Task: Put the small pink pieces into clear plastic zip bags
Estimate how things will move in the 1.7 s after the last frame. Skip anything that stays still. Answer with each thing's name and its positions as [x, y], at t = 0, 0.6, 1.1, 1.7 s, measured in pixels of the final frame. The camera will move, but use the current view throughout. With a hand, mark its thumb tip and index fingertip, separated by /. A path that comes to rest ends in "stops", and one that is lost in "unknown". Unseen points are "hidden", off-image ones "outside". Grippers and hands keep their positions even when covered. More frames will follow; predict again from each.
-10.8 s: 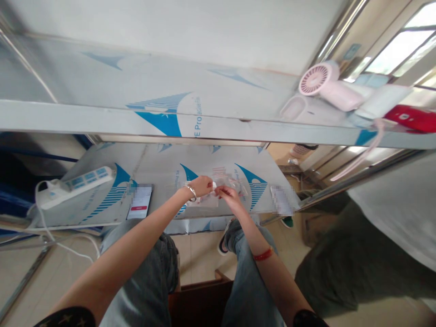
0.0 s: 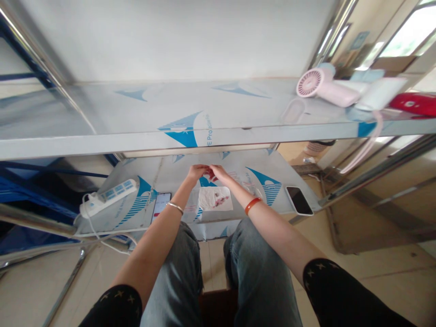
left hand: [210, 170]/[212, 167] [205, 172]/[209, 170] [210, 172]/[211, 172] [206, 173]/[207, 175]

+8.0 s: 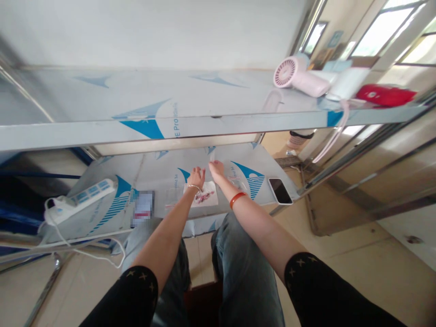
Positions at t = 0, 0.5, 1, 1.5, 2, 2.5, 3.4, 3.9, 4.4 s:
small clear plastic zip bag: hidden [198, 176] [194, 178] [194, 177] [192, 169] [196, 176] [194, 185] stops
left hand: [203, 169]/[202, 170] [197, 175]/[195, 177] [192, 178]/[191, 182] [189, 178]/[189, 182] [193, 178]/[188, 177] [194, 177]/[195, 177] [192, 182]/[190, 182] stops

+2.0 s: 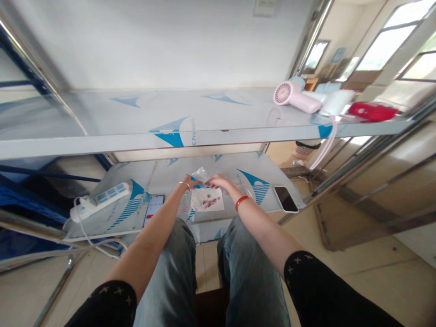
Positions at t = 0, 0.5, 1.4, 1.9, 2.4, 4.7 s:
small clear plastic zip bag: [200, 175] [204, 182] [202, 190] [203, 190] [203, 189] [203, 174]
left hand: [201, 183]/[196, 183] [202, 182]/[203, 182] [200, 187]/[199, 188] [199, 187]/[199, 187] [200, 188]/[200, 186] [203, 186]/[203, 188]

